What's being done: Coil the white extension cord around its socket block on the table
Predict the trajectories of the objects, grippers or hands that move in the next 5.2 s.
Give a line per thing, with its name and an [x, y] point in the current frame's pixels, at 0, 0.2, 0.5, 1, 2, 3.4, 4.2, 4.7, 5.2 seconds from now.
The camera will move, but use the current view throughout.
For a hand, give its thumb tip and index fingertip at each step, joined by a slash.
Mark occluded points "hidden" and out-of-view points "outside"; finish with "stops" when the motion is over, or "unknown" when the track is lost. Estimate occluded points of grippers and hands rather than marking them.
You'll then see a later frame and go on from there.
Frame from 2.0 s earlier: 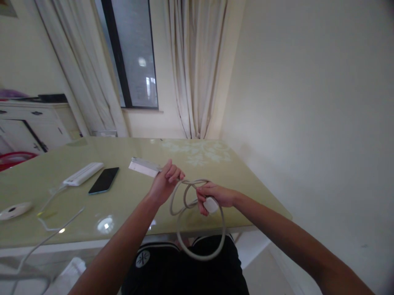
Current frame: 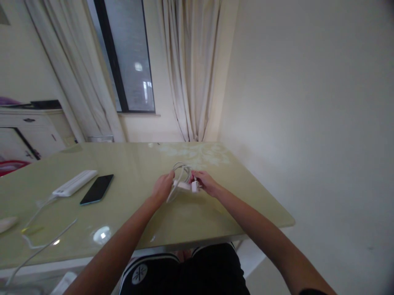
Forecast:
white extension cord with socket block: [182, 180] [180, 183] [182, 185] [181, 187] [192, 167] [194, 166] [146, 170] [145, 169] [166, 172]
left hand: [171, 183]/[175, 181] [177, 190]/[179, 182] [175, 183]/[180, 183] [161, 179]/[162, 169] [162, 173]/[162, 169] [176, 177]/[179, 179] [164, 177]/[163, 171] [158, 180]/[156, 169] [172, 176]/[172, 175]
right hand: [190, 171]/[191, 180] [184, 172]/[186, 180] [187, 176]/[185, 181] [183, 175]/[188, 178] [198, 161]/[204, 165] [202, 163]/[203, 164] [170, 171]/[164, 166] [199, 169]/[197, 168] [191, 168]/[190, 170]

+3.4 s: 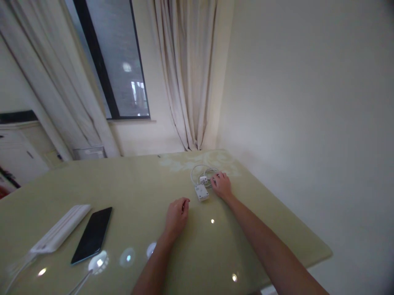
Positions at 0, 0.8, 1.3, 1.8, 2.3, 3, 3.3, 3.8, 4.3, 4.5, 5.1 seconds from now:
white extension cord with socket block: [203, 182] [152, 197] [150, 194] [175, 196] [197, 196] [198, 198] [204, 202] [206, 201] [207, 207] [208, 211] [202, 207]
left hand: [187, 201]/[190, 202] [174, 203]/[171, 195] [166, 206]/[162, 192] [182, 199]/[182, 198] [197, 191]/[194, 189] [192, 190]/[192, 186] [193, 192]/[191, 187] [193, 195]/[194, 193] [190, 198]/[192, 189] [192, 199]/[193, 190] [189, 197]/[190, 203]
right hand: [212, 178]/[212, 179] [179, 194]/[172, 189] [211, 188]/[208, 186] [203, 189]/[201, 189] [208, 187]/[210, 175] [207, 191]/[206, 184] [213, 184]/[210, 185] [211, 187]/[208, 179] [211, 188]/[206, 180] [208, 193]/[202, 187] [210, 190]/[209, 177]

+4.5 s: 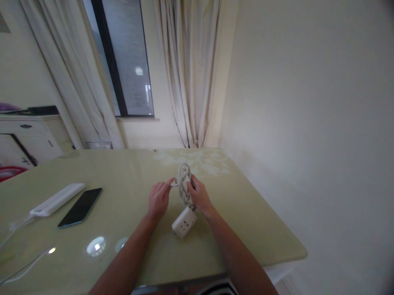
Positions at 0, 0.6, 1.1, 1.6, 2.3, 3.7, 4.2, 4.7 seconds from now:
white extension cord with socket block: [185, 199] [180, 195] [184, 195] [181, 199] [183, 193] [182, 193] [181, 194] [177, 190]
left hand: [170, 186]/[174, 179] [169, 185]/[170, 191] [175, 187]/[179, 184] [174, 192]/[181, 189] [185, 196]/[186, 189] [175, 185]/[180, 181] [175, 186]/[179, 181] [177, 188]/[176, 187]
right hand: [187, 182]/[184, 177] [187, 178]/[192, 168] [196, 173]/[192, 175] [189, 176]/[185, 178] [198, 174]/[193, 176] [194, 176]/[190, 178] [192, 177]/[189, 181] [178, 186]/[184, 175]

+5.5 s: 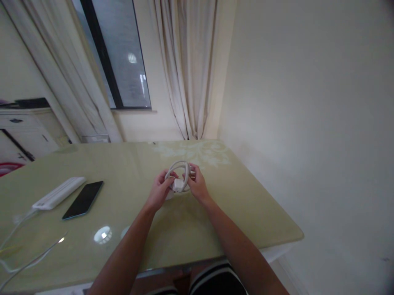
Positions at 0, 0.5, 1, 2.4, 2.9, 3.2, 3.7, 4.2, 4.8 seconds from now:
white extension cord with socket block: [178, 179] [181, 184] [185, 180] [177, 181] [171, 181] [174, 183] [171, 179] [165, 180] [165, 178]
right hand: [184, 174]/[188, 163] [191, 171]/[187, 172] [206, 163]/[197, 169] [191, 169]/[188, 173] [180, 178]/[185, 172] [177, 181]/[181, 179] [179, 180]/[181, 172] [183, 175]/[184, 169] [180, 176]/[182, 178]

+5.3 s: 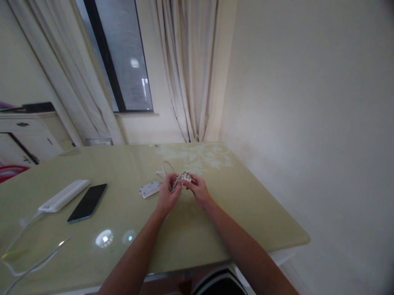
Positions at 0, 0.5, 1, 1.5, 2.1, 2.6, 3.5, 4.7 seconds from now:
white extension cord with socket block: [169, 180] [171, 182] [173, 181] [173, 183] [174, 184] [186, 178] [197, 177] [199, 176]
left hand: [181, 182]/[178, 177] [186, 185]/[184, 174] [185, 182]/[183, 173] [170, 176]/[165, 166] [179, 177]/[164, 165] [138, 170]/[142, 168] [134, 171]/[149, 181] [161, 179]/[154, 174]
right hand: [183, 182]/[183, 175] [184, 180]/[183, 175] [183, 182]/[183, 174] [180, 184]/[183, 171] [179, 187]/[183, 172] [215, 167]/[211, 167] [220, 165]/[221, 163] [223, 166]/[224, 161]

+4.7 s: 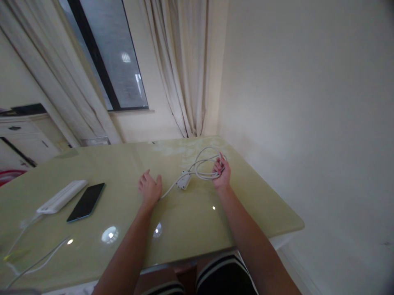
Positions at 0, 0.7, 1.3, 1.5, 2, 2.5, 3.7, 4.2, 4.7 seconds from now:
white extension cord with socket block: [196, 170] [191, 174] [189, 172] [188, 171] [184, 174] [188, 182] [176, 176] [175, 175] [172, 173]
left hand: [158, 175]/[151, 171] [175, 187]/[183, 180] [171, 177]/[175, 173] [168, 173]/[167, 167] [163, 171]/[160, 169] [180, 178]/[178, 171] [159, 169]/[161, 173] [172, 174]/[168, 173] [162, 173]/[161, 171]
right hand: [220, 159]/[220, 154] [213, 161]/[212, 160] [206, 162]/[207, 164] [209, 158]/[208, 161] [192, 172]/[196, 170] [190, 182]/[187, 175] [208, 159]/[208, 161] [213, 159]/[216, 159] [197, 164]/[200, 154]

